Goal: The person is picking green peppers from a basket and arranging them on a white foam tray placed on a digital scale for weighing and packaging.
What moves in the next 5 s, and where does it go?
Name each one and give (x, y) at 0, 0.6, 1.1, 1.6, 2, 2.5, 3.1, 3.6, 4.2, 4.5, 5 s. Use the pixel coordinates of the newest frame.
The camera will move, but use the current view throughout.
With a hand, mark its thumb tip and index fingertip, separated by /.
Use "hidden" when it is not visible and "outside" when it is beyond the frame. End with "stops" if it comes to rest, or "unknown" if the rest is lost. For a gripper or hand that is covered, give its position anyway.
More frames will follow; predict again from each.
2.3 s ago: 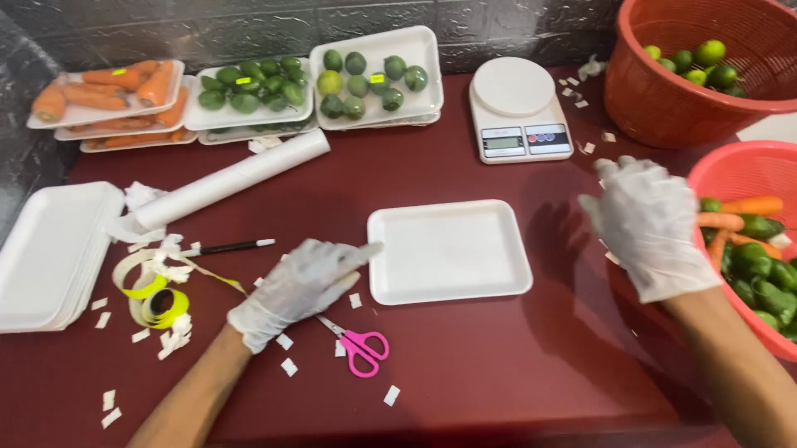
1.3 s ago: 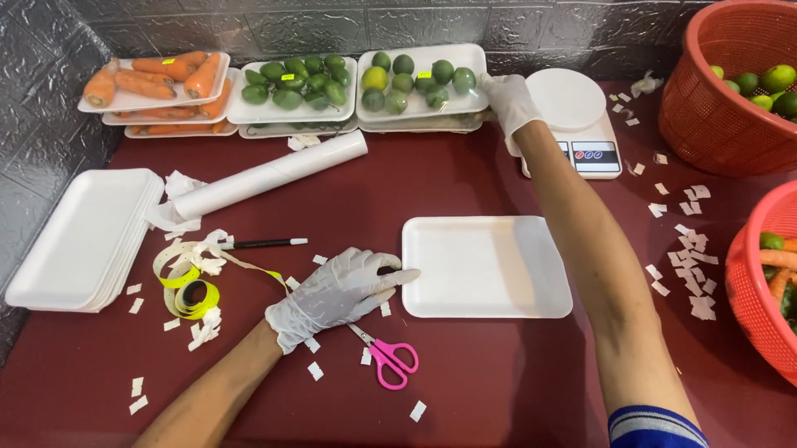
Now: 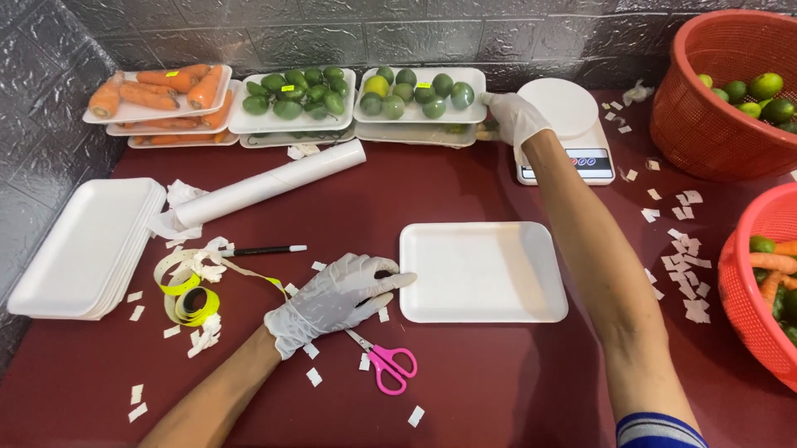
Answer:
white foam tray: (482, 271) (482, 271) (482, 271) (439, 280) (435, 274) (396, 247) (386, 210) (422, 217) (458, 218) (459, 220) (460, 224)
white digital scale: (562, 132) (562, 132) (562, 132) (558, 134) (543, 160) (523, 194) (512, 210) (464, 264) stops
left hand: (388, 296)/(413, 279) (385, 291)/(410, 278) (384, 291)/(411, 278) (375, 274)/(378, 261) (367, 266)/(373, 233) (322, 236)/(326, 205) (309, 216)/(320, 207) (336, 227)/(345, 216) (374, 256)/(368, 209) (373, 262)/(374, 216) (372, 261)/(373, 222)
right hand: (476, 92)/(487, 107) (481, 85)/(480, 97) (500, 87)/(504, 106) (564, 138)/(600, 108) (533, 182)/(576, 142) (531, 229)/(562, 176) (523, 251)/(550, 192) (498, 269)/(503, 249) (526, 226)/(520, 239) (531, 227)/(520, 239) (535, 222)/(524, 225)

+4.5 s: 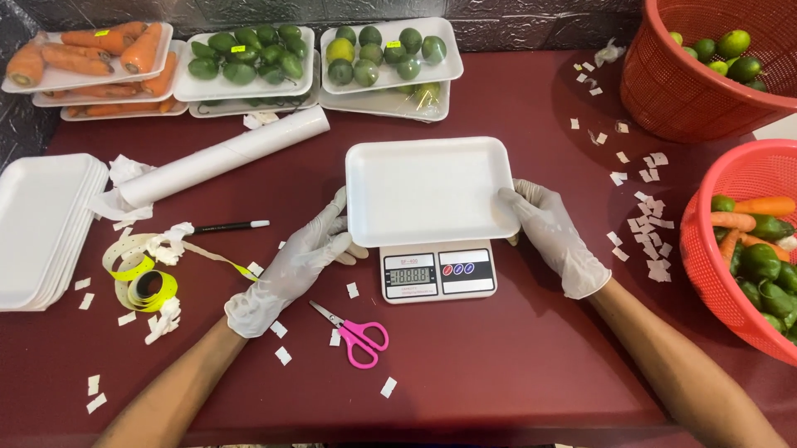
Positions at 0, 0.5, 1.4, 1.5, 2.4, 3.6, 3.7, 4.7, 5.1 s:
white foam tray: (431, 190) (432, 194) (433, 196) (434, 195) (422, 187) (414, 163) (416, 165) (430, 195) (430, 195)
left hand: (343, 238)/(342, 189) (342, 236)/(342, 195) (336, 227)/(342, 200) (335, 226)/(343, 201) (342, 223)/(345, 196) (332, 220)/(341, 194) (334, 220)/(344, 196) (314, 216)/(345, 206) (298, 209)/(271, 243)
right hand: (504, 195)/(493, 208) (507, 190)/(497, 193) (512, 188)/(500, 178) (513, 186)/(501, 177) (522, 181)/(503, 163) (443, 272)/(466, 195) (443, 274)/(467, 195) (541, 209)/(576, 147) (464, 253)/(508, 173)

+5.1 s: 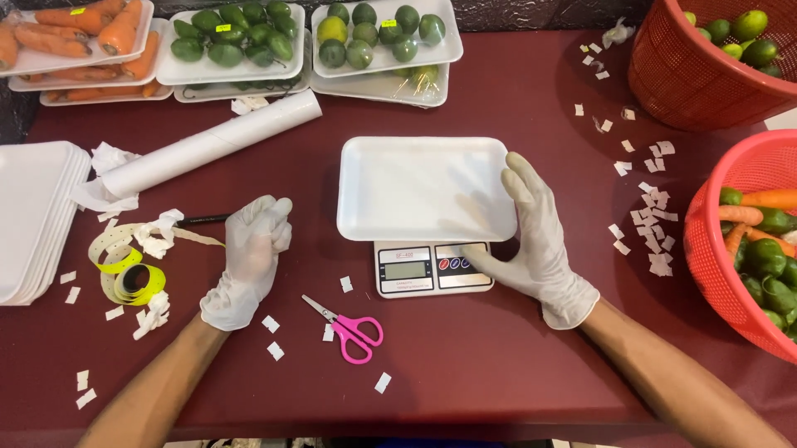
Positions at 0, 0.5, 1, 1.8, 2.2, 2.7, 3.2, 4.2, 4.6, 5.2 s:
white foam tray: (426, 188) (432, 184) (429, 188) (409, 152) (328, 91) (367, 106) (369, 107) (409, 153) (416, 173) (418, 176)
left hand: (289, 201)/(261, 237) (290, 207)/(257, 244) (318, 228)/(276, 253) (368, 245)/(363, 220) (322, 231)/(310, 197) (323, 233)/(316, 209) (326, 231)/(320, 211) (344, 234)/(343, 221) (343, 236)/(333, 192) (322, 223)/(309, 176)
right hand: (461, 247)/(508, 165) (475, 239)/(521, 161) (606, 220)/(607, 183) (459, 317)/(450, 266) (460, 303)/(449, 264) (462, 294)/(449, 265) (463, 295)/(447, 266) (462, 294)/(449, 265) (472, 299)/(474, 274) (509, 280)/(507, 247)

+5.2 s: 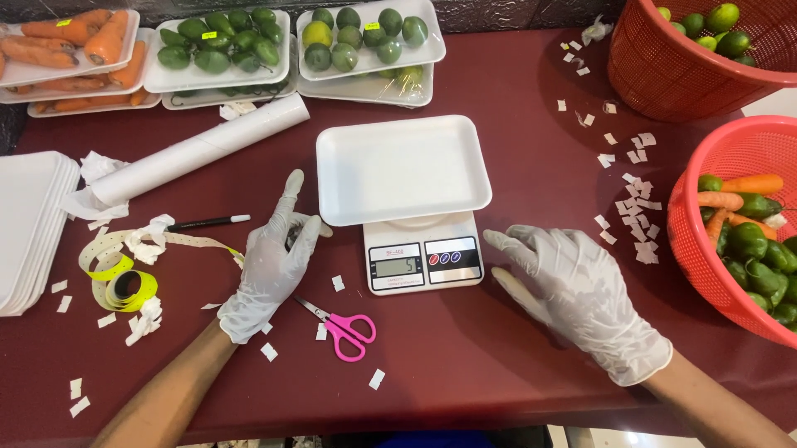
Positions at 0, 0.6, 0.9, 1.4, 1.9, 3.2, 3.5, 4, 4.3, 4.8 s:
green pepper with curled stem: hidden hidden hidden hidden hidden (415, 120) (369, 142) (362, 157) stops
left hand: (312, 221)/(298, 175) (313, 221)/(314, 218) (322, 223)/(321, 218) (308, 226)/(305, 225) (316, 232)/(312, 233) (319, 242)/(309, 183) stops
right hand: (498, 269)/(495, 236) (492, 291)/(480, 251) (467, 298)/(469, 261) (576, 246)/(564, 204) (731, 244)/(758, 231) (412, 146)/(406, 98) (372, 157)/(359, 127) (370, 180)/(356, 139) (377, 177)/(371, 134) (661, 147)/(664, 110)

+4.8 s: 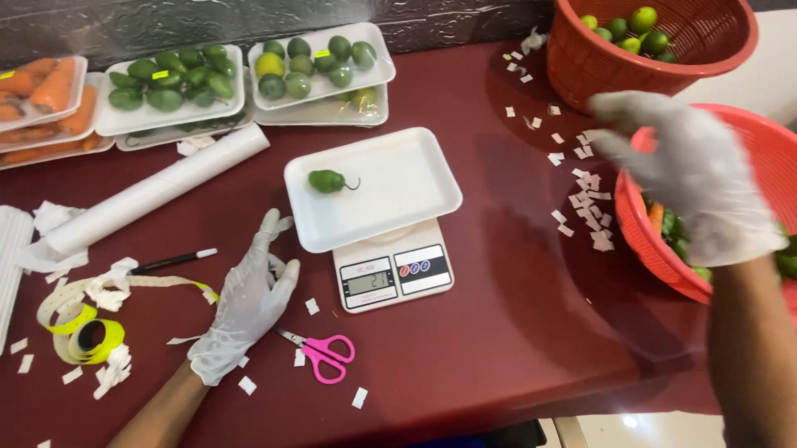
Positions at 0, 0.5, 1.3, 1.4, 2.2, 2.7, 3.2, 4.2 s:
small green pepper: hidden hidden (542, 140) (486, 144) (351, 161) (351, 168) stops
right hand: (597, 141)/(596, 106) (678, 195)/(679, 172) (559, 142)/(534, 116) (490, 154)/(472, 125) (345, 177)/(340, 154) (376, 138)/(371, 132) (670, 127)/(660, 129) (683, 143)/(682, 127)

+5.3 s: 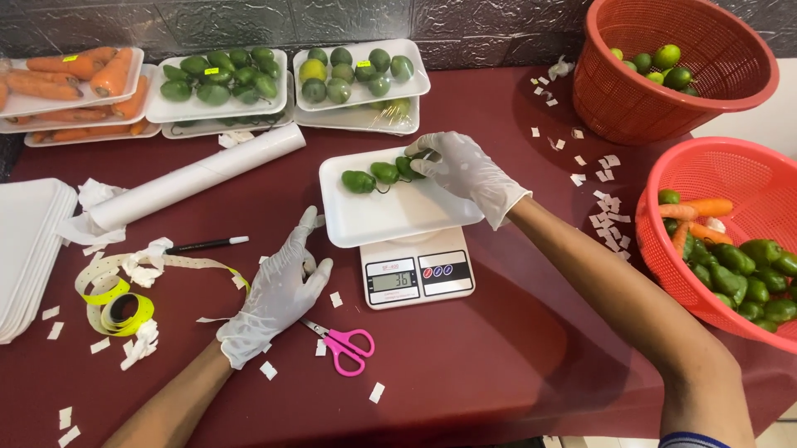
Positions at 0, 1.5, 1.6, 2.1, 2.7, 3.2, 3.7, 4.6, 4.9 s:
plump light green pepper: hidden (751, 244) (750, 237) (750, 177) (521, 145) (442, 159) (437, 170) stops
right hand: (415, 167)/(412, 155) (748, 250)/(755, 228) (744, 251)/(755, 220) (750, 191)/(746, 170) (514, 161)/(522, 130) (439, 174)/(443, 143) (464, 145)/(461, 130) (719, 263)/(721, 242) (727, 246)/(727, 213)

